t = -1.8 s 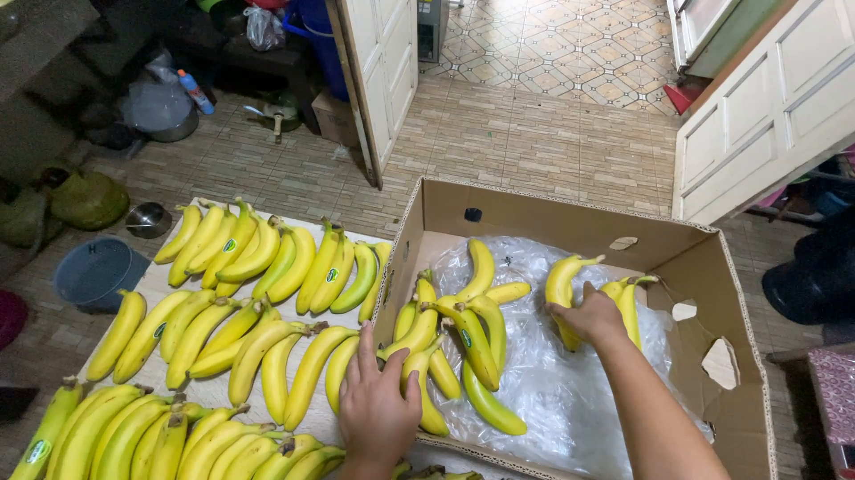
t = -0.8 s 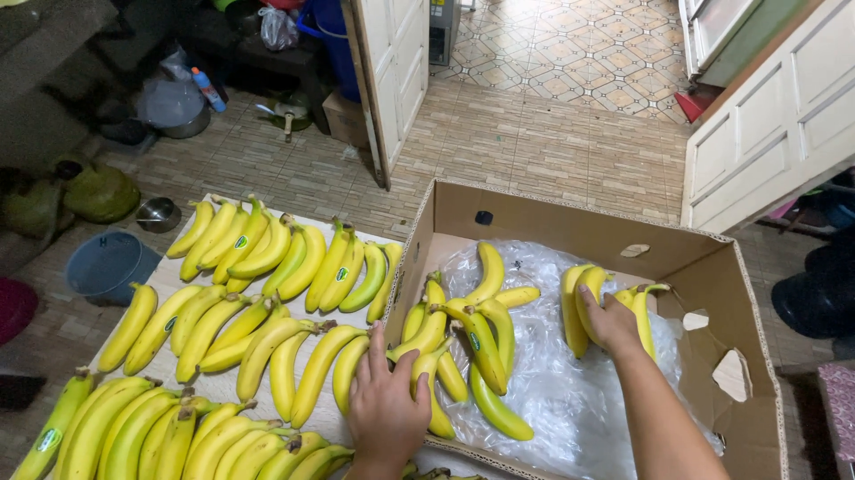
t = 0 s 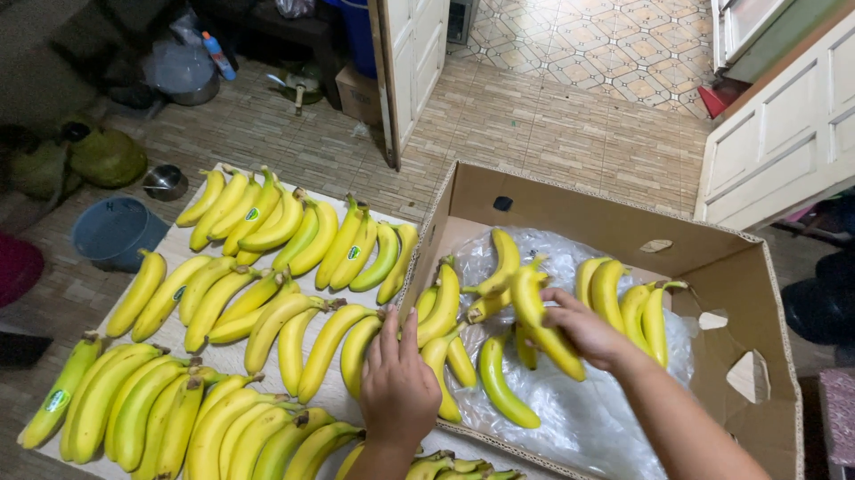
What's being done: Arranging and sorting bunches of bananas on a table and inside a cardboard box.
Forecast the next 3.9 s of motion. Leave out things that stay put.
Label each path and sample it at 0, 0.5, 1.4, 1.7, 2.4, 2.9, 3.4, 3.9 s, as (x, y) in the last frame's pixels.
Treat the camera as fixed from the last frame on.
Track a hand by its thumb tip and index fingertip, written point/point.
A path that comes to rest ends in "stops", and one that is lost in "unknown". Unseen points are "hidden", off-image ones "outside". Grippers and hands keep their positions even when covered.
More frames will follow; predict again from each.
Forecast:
yellow banana with sticker: (537, 323) (596, 433) (587, 427) stops
greenish-yellow banana: (526, 347) (526, 347) (613, 305) (629, 411) (635, 420) (591, 413) stops
green banana: (501, 389) (501, 389) (501, 389) (501, 389) (501, 389) (494, 365) (509, 388) (501, 380)
left hand: (417, 361)/(412, 313) (422, 361)/(414, 317) (423, 361)/(418, 323) (422, 362)/(423, 332) stops
right hand: (542, 321)/(538, 305) (612, 460)/(608, 430) (609, 331)/(597, 304) (639, 475)/(604, 431) (610, 405)/(607, 417) (494, 419)/(506, 388) (500, 331)/(516, 355) (529, 286)/(508, 260)

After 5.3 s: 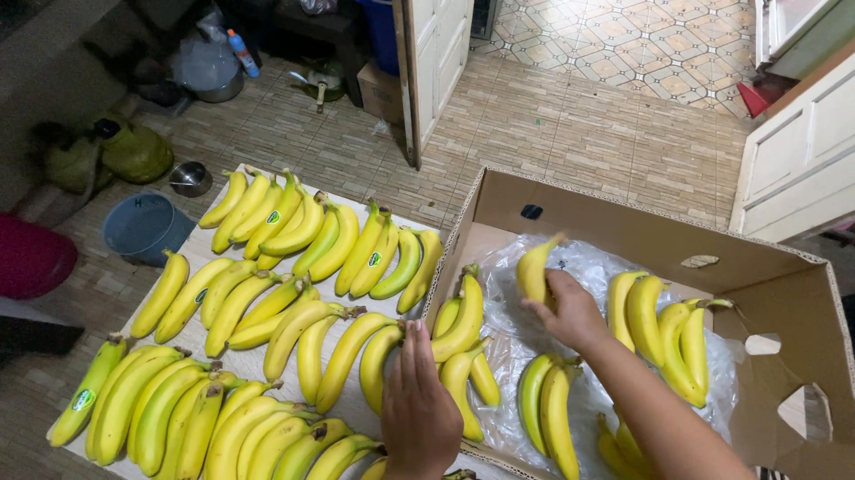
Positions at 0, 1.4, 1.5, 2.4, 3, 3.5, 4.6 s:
curved yellow banana: (533, 271) hidden hidden (556, 278) (580, 320) stops
thick yellow banana: (457, 389) (548, 297) (554, 296) (573, 276) (597, 304) stops
slender yellow banana: (465, 321) (465, 321) (465, 321) (465, 321) (465, 321) (473, 346) (539, 263)
right hand: (524, 300)/(539, 277) (539, 299)/(558, 281) (546, 299)/(563, 282) (550, 308)/(578, 277) (492, 328)/(479, 311) (509, 327)/(490, 320) (530, 263)/(547, 255)

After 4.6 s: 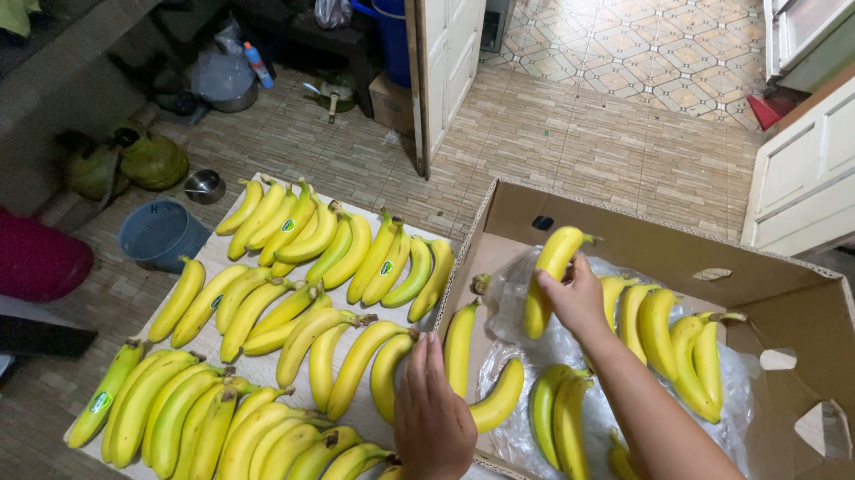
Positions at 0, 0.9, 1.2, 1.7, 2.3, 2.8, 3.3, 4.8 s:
cardboard box: (647, 352) (648, 356) (644, 353) (650, 350) (648, 351) (650, 355) (653, 369) (663, 391)
slender yellow banana: (548, 273) (537, 301) stops
yellow banana with green tip: (458, 347) (457, 347) (503, 321) (549, 279) (555, 281) (553, 297) stops
crescent yellow banana: (500, 400) (500, 400) (500, 400) (500, 400) (500, 400) (491, 408) (827, 328) (730, 338)
right hand: (539, 273)/(555, 266) (443, 367)/(470, 337) (500, 310)/(497, 304) (533, 284)/(565, 275) (534, 289)/(578, 265) (501, 427)/(470, 398) (743, 371)/(754, 340) (698, 366)/(701, 336)

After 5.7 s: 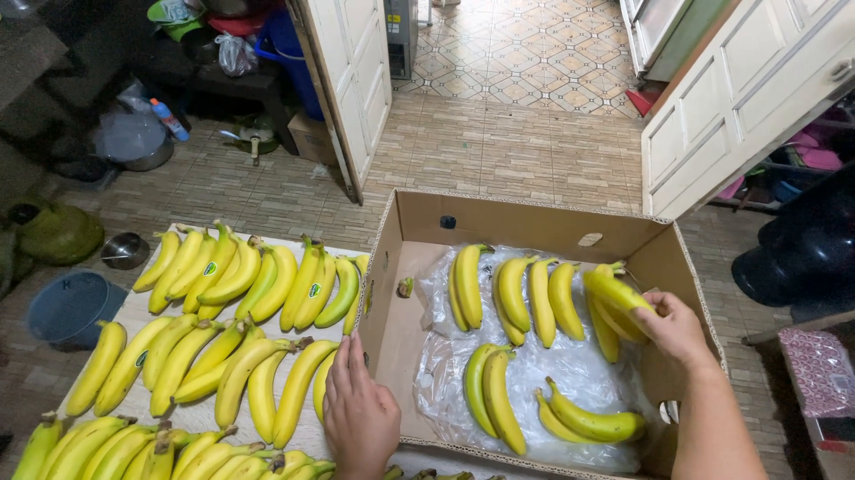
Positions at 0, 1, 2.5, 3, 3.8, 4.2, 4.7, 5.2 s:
cardboard box: (541, 336) (544, 338) (583, 303) (587, 314) stops
crescent yellow banana: (617, 293) (456, 335) stops
pair of long-stemmed bananas: (608, 324) (640, 295) stops
left hand: (371, 389)/(353, 334) (375, 386)/(352, 334) (452, 394)/(439, 382) (452, 429)/(434, 371) outside outside outside outside
right hand: (636, 309)/(639, 302) (447, 395)/(446, 374) (686, 428)/(697, 410) outside outside outside outside outside

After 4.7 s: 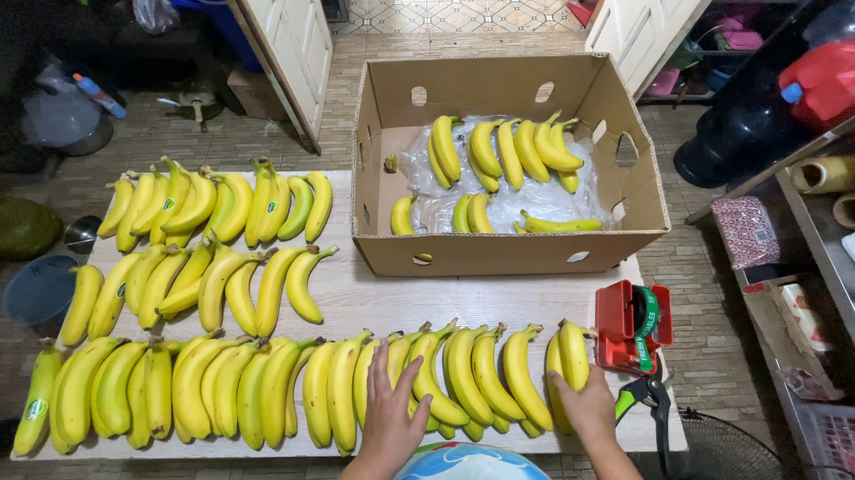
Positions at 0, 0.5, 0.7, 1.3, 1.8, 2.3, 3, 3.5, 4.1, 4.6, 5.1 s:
large yellow banana: (573, 355) (582, 353) (587, 352) (586, 366) stops
bright yellow banana: (521, 377) (521, 377) (521, 377) (518, 363) (532, 361) (525, 357) (522, 366) stops
spotted yellow banana: (490, 376) (490, 376) (490, 376) (490, 376) (490, 376) (490, 376) (485, 369) (539, 347) (488, 359) hidden hidden
yellow-green banana: hidden hidden hidden hidden hidden hidden hidden hidden (452, 357) (452, 357) (473, 359)
left hand: (428, 396)/(422, 360) (421, 392)/(416, 358) (422, 391)/(415, 357) (423, 392)/(419, 358) (422, 391)/(418, 357) (420, 394)/(418, 360) (458, 409)/(475, 395) (447, 411)/(471, 396) (454, 410)/(471, 395) (460, 416)/(436, 362) (456, 421)/(434, 365)
right hand: (555, 372)/(579, 372) (569, 364)/(594, 361) (579, 367)/(601, 357) (511, 379)/(530, 363) (523, 376)/(542, 362) (511, 372)/(545, 346) (486, 400)/(500, 368) (551, 357)/(559, 332) (484, 398)/(494, 374) (455, 402)/(480, 378) (469, 370)/(490, 367)

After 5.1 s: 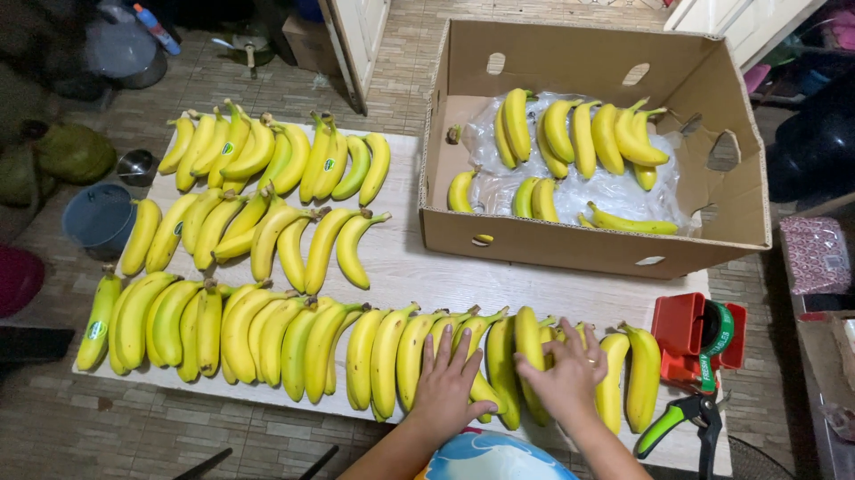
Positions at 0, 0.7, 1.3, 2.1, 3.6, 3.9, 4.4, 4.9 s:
yellow-green banana: (501, 367) (501, 367) (501, 367) (508, 352) (502, 347) hidden hidden hidden
yellow-green banana: hidden hidden (463, 364) (463, 364) (463, 364) (463, 364) (437, 358) (487, 346)
left hand: (499, 406)/(482, 348) (494, 410)/(480, 373) (468, 407)/(448, 341) (461, 416)/(450, 360) (448, 413)/(424, 344) (432, 410)/(421, 349) stops
right hand: (519, 358)/(538, 359) (530, 367)/(549, 370) (489, 389)/(515, 358) (523, 367)/(512, 368) (470, 404)/(497, 386) (447, 400)/(463, 371) (441, 384)/(455, 382) (499, 354)/(495, 350)

